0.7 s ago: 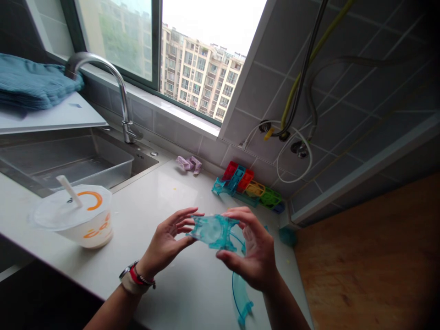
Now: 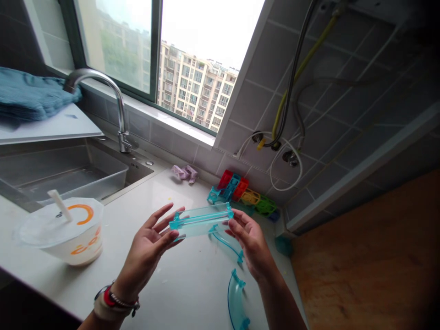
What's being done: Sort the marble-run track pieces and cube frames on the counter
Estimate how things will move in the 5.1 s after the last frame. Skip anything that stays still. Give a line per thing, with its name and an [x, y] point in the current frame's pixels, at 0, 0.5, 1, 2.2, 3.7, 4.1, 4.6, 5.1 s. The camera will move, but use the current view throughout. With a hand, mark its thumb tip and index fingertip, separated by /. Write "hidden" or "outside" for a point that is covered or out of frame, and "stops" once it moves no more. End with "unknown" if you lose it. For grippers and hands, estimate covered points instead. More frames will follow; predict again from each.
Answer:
pair of straight teal track pieces: [201, 221] [204, 226] [235, 214] [242, 203] stops
left hand: [179, 226]/[175, 204] [190, 238]/[184, 212] [196, 235]/[192, 209] [197, 235]/[200, 229] [199, 237]/[201, 232] [198, 237]/[201, 233] [197, 241]/[200, 236] [203, 248]/[203, 249]
right hand: [230, 219]/[228, 210] [213, 244]/[221, 212] [239, 226]/[239, 214] [245, 197]/[246, 193] [244, 198]/[245, 192] [245, 199]/[245, 189] [265, 266]/[262, 262] [294, 285]/[272, 282]

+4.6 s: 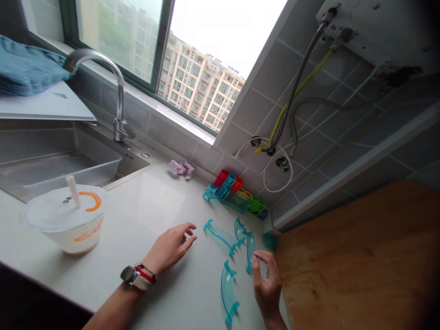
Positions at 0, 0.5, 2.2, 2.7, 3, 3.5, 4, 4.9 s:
wavy teal track piece: [220, 237] [220, 237] [220, 237] [223, 239] [222, 238] [223, 220] [220, 218] [227, 230]
wavy teal track piece: [250, 250] [250, 250] [250, 250] [252, 250] [256, 246] [265, 244] [263, 241] [258, 246]
left hand: [196, 236]/[198, 231] [200, 243]/[199, 243] [231, 242]/[231, 231] [223, 241]/[229, 231] [221, 239]/[231, 226] [223, 227]/[231, 216] [227, 218]/[230, 215] [238, 234]/[233, 228]
right hand: [257, 259]/[254, 256] [280, 275]/[261, 274] unknown

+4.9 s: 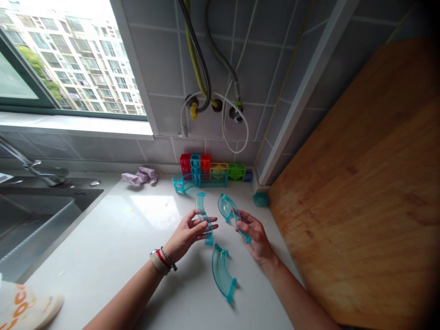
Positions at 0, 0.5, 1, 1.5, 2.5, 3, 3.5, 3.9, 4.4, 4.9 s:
wavy teal track piece: [204, 218] [205, 220] [204, 219] [208, 234] [217, 239] [217, 238] [224, 230] [237, 219] [231, 219] [227, 219]
wavy teal track piece: [236, 221] [233, 219] [221, 234] [212, 246] [216, 243] [216, 241] [223, 228] [235, 213] [229, 214] [225, 214]
left hand: [208, 222]/[205, 216] [205, 216]/[209, 221] [204, 217]/[211, 219] [211, 227]/[217, 228] [217, 239]/[220, 215] [216, 238]/[220, 213] [216, 233]/[221, 217] [220, 235]/[222, 223] [210, 225]/[213, 214] [202, 215]/[210, 216]
right hand: [238, 222]/[236, 211] [233, 229]/[236, 209] [230, 237]/[228, 225] [226, 246]/[218, 241] [227, 235]/[225, 238] [225, 236]/[221, 232] [234, 227]/[230, 227] [248, 217]/[243, 220] [252, 220]/[247, 210] [256, 214]/[243, 216]

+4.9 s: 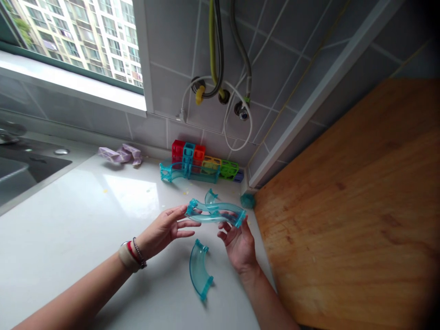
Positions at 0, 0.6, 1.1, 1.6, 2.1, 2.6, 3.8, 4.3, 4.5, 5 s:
wavy teal track piece: [215, 215] [217, 219] [222, 219] [219, 216] [212, 214] [208, 212] [225, 182] [222, 182] stops
wavy teal track piece: [217, 210] [219, 213] [222, 216] [219, 214] [213, 208] [208, 206] [225, 179] [222, 179] stops
left hand: [189, 208]/[197, 210] [191, 211]/[197, 209] [198, 232]/[203, 210] [196, 227]/[200, 206] [191, 211]/[196, 204] [188, 207]/[191, 198] [183, 205]/[186, 201] [185, 207]/[187, 207] stops
right hand: [245, 215]/[231, 214] [244, 220]/[235, 217] [254, 212]/[240, 207] [251, 212]/[238, 208] [234, 214]/[230, 217] [228, 217]/[224, 220] [227, 181]/[227, 177] [226, 184]/[226, 178] [225, 185]/[226, 179] [223, 187]/[224, 182]

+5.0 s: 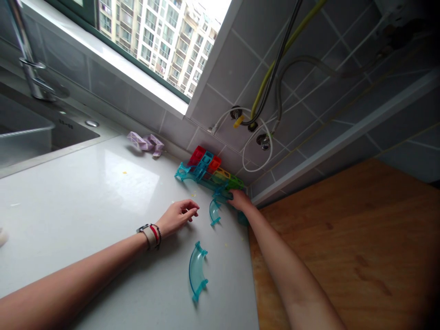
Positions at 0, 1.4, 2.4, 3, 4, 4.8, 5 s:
curved teal track piece: [197, 271] [190, 265] [192, 210] [199, 223] [211, 229] [220, 219] [218, 219]
curved teal track piece: [214, 213] [219, 214] [216, 221] [211, 218] [215, 224] [222, 215] [221, 214]
left hand: [200, 209]/[199, 211] [202, 244]/[193, 248] [202, 206]/[198, 201] [208, 222]/[206, 212] [209, 221]/[208, 210] [207, 225]/[203, 211] [206, 220]/[202, 209]
right hand: [227, 199]/[228, 194] [218, 226]/[218, 217] [223, 225]/[220, 211] [219, 231]/[217, 218] [220, 226]/[217, 223] [222, 227]/[220, 218] [217, 230]/[220, 216]

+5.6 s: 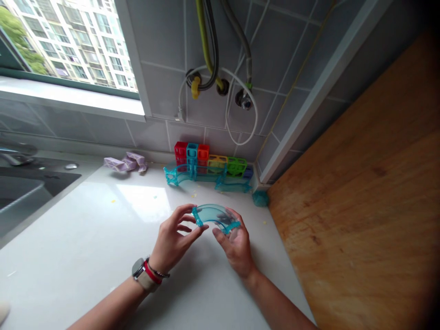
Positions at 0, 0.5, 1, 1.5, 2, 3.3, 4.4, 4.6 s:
curved teal track piece: [214, 217] [212, 215] [213, 215] [212, 214] [212, 214] [215, 216] [196, 196] [196, 196]
curved teal track piece: [216, 213] [214, 210] [214, 210] [214, 209] [213, 209] [214, 211] [195, 191] [195, 191]
left hand: [205, 226]/[195, 208] [203, 223]/[195, 209] [202, 223]/[196, 207] [201, 222]/[195, 209] [200, 220]/[195, 209] [213, 225]/[203, 199] [197, 175]/[186, 173] [178, 157]/[169, 156]
right hand: [215, 228]/[226, 209] [217, 225]/[224, 211] [217, 224]/[220, 215] [215, 224]/[226, 208] [216, 221]/[224, 207] [223, 220]/[239, 200] [222, 221]/[226, 209] [223, 222]/[224, 211]

